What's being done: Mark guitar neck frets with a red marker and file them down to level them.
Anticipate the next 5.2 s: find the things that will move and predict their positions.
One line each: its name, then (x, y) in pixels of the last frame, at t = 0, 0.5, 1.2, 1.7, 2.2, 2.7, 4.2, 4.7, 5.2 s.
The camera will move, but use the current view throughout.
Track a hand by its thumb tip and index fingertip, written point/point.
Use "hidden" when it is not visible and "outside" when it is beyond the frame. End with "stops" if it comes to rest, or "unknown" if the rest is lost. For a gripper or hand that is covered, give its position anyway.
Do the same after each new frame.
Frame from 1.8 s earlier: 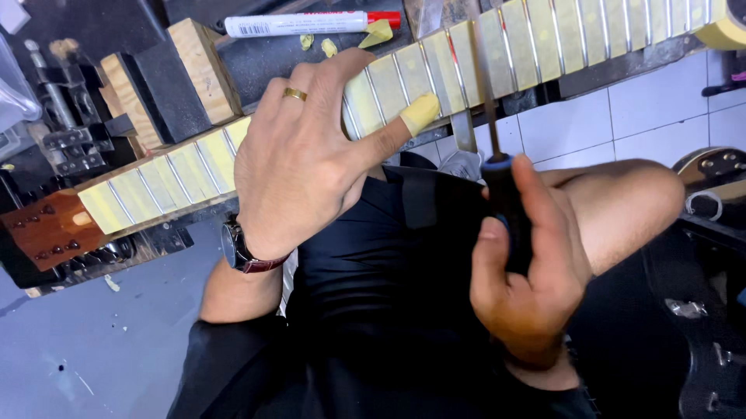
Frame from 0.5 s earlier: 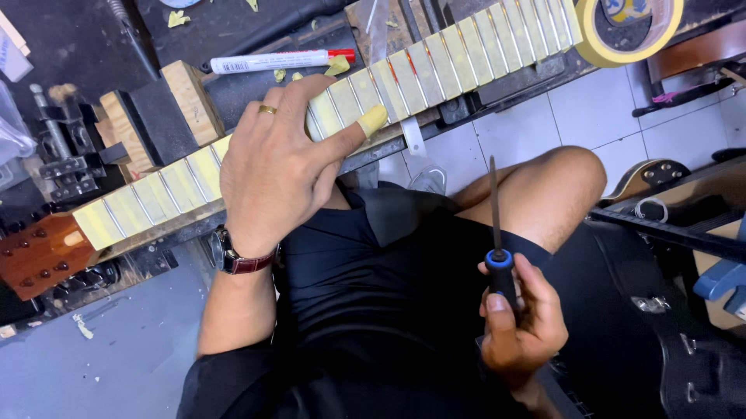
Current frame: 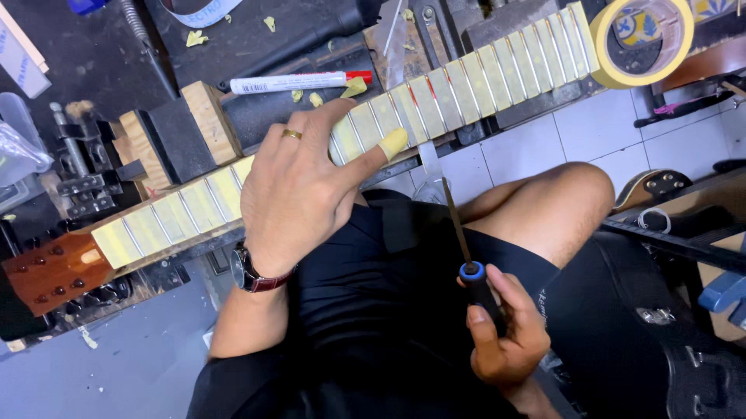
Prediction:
metal file with black and blue handle: (469, 263) (443, 248) (439, 240) (413, 216) (406, 198) (421, 208) (397, 162) (409, 176) (417, 218)
left hand: (352, 158)/(385, 152) (346, 171)/(329, 149) (352, 185)/(354, 159) (352, 180)/(368, 164) (347, 176)/(357, 158) (347, 174)/(361, 162) (357, 169)/(337, 130) (365, 176)/(326, 127) (337, 168)/(370, 163)
right hand: (476, 308)/(494, 267) (458, 301)/(470, 251) (450, 289)/(459, 241) (424, 256)/(423, 215) (419, 245)/(416, 206) (432, 255)/(442, 216) (416, 220)/(421, 170) (426, 222)/(430, 176) (429, 263)/(433, 220)

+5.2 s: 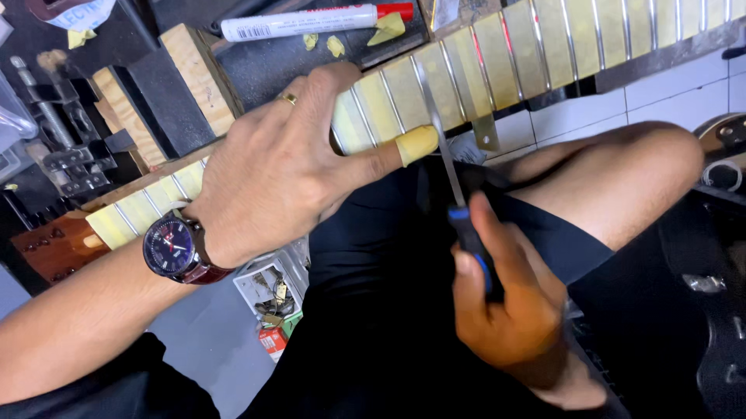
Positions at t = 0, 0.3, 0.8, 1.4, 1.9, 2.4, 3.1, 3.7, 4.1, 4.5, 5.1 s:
metal file with black and blue handle: (459, 205) (472, 232) (471, 196) (464, 220) (473, 198) (471, 217) (470, 218) (480, 225) (447, 143) (452, 160) (468, 220)
left hand: (359, 139)/(402, 133) (386, 148)/(361, 93) (381, 153)/(402, 139) (383, 154)/(378, 121) (379, 151)/(410, 129) (375, 146)/(402, 136) (387, 155)/(392, 110) (397, 150)/(349, 70) (400, 143)/(345, 83) (379, 145)/(382, 113) (387, 144)/(366, 87)
right hand: (472, 261)/(480, 210) (481, 281)/(490, 228) (484, 250)/(497, 191) (476, 267)/(483, 216) (483, 251)/(500, 197) (479, 264)/(497, 219) (476, 266)/(496, 218) (496, 279)/(507, 224) (470, 212)/(475, 151) (469, 223)/(476, 169) (477, 267)/(485, 217)

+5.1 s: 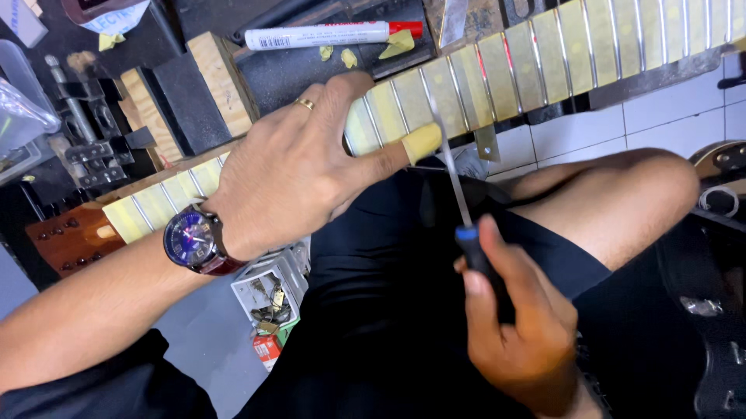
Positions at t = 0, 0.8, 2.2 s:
metal file with black and blue handle: (465, 223) (460, 162) (496, 148)
left hand: (391, 149)/(374, 96) (387, 153)/(394, 133) (419, 135)/(403, 84)
right hand: (473, 269)/(482, 221) (475, 217)/(485, 161) (501, 214)/(533, 146)

